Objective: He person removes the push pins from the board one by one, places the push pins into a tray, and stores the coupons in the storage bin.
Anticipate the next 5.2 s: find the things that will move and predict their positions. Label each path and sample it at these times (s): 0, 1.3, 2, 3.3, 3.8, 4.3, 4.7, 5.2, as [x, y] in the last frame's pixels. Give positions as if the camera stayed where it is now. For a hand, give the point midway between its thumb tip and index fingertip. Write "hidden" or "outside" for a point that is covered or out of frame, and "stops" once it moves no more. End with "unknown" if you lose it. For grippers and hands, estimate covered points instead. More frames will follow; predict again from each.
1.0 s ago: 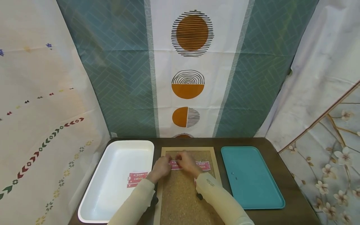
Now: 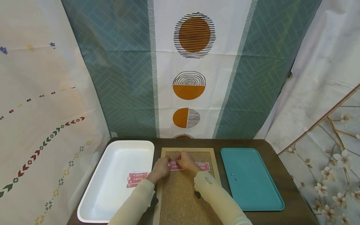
pink coupon: [176, 166] [176, 166] [176, 166] [172, 158] [168, 154] [162, 156] [157, 156] [150, 158]
small metal push pin: [175, 161] [176, 162] [176, 161] [188, 161] [192, 161] [200, 163] [202, 163] [205, 164]
left hand: [169, 164] [169, 164] [168, 165] [164, 156] [159, 152] [155, 154] [149, 155] [142, 157]
right hand: [175, 163] [174, 162] [175, 162] [187, 161] [191, 162] [197, 163] [200, 164] [204, 165]

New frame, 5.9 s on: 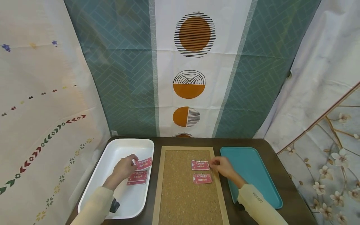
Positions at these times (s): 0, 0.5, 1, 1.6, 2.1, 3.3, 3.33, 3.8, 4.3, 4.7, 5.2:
pink coupon: [143, 164] [140, 170] stops
small metal push pin: [210, 164] [218, 166] [223, 165] [230, 170] [231, 171] hidden hidden [232, 171] stops
left hand: [135, 164] [132, 168] [130, 171] [129, 170] [129, 170] [157, 159] [158, 159] [177, 164] [188, 171] [192, 171] [194, 174]
right hand: [209, 165] [217, 166] [222, 166] [229, 169] [230, 171] [208, 166] [207, 166] [200, 169] [200, 173] stops

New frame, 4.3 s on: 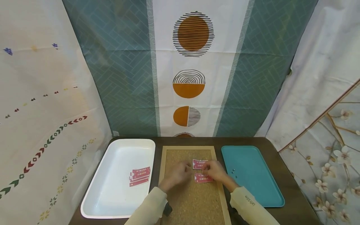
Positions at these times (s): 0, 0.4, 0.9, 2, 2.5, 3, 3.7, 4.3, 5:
left hand: [189, 170] [193, 170] [195, 173] [197, 176] [197, 176] [196, 176] [196, 176] [196, 176] [192, 171]

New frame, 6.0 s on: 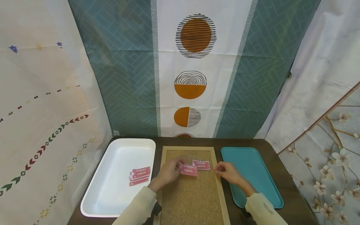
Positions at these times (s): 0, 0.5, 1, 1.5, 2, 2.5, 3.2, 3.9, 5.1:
pink coupon: [188, 170] [181, 167] [176, 166] [169, 164] [161, 161] [152, 161] [143, 168] [141, 171] hidden
small metal push pin: [216, 172] [221, 172] [224, 173] [228, 174] [232, 174] [235, 175] stops
left hand: [181, 166] [174, 163] [169, 162] [162, 162] [154, 159] [144, 160] [136, 168] [134, 169] [155, 155]
right hand: [214, 172] [219, 172] [223, 172] [227, 173] [230, 174] [233, 174] [234, 175] [233, 172] [214, 167]

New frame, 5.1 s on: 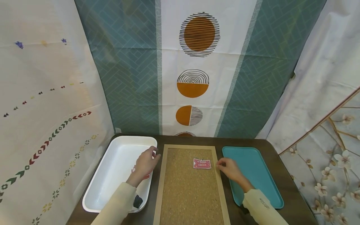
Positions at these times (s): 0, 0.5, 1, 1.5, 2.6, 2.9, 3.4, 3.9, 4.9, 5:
left hand: [157, 153] [167, 157] [175, 161] [181, 163] [190, 161] [193, 161] stops
right hand: [215, 166] [210, 164] [207, 162] [205, 162] [200, 160] stops

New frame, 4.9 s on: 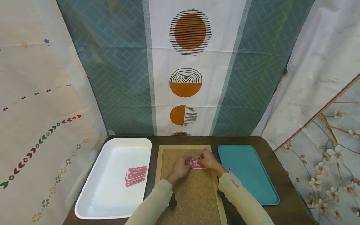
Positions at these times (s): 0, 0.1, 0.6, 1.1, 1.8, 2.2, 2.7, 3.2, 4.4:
pink coupon: [197, 164] [198, 164] [198, 164] [198, 164] [198, 164] [197, 163] [194, 163] [188, 160] [179, 158]
small metal push pin: [197, 159] [198, 159] [198, 159] [198, 159] [197, 159] [197, 160] [199, 162] [202, 165] [211, 166]
left hand: [190, 161] [190, 161] [190, 162] [190, 161] [190, 162] [190, 162] [186, 160] [180, 157] [171, 155]
right hand: [196, 161] [196, 161] [196, 161] [196, 162] [195, 160] [195, 161] [198, 163] [201, 166] [209, 167]

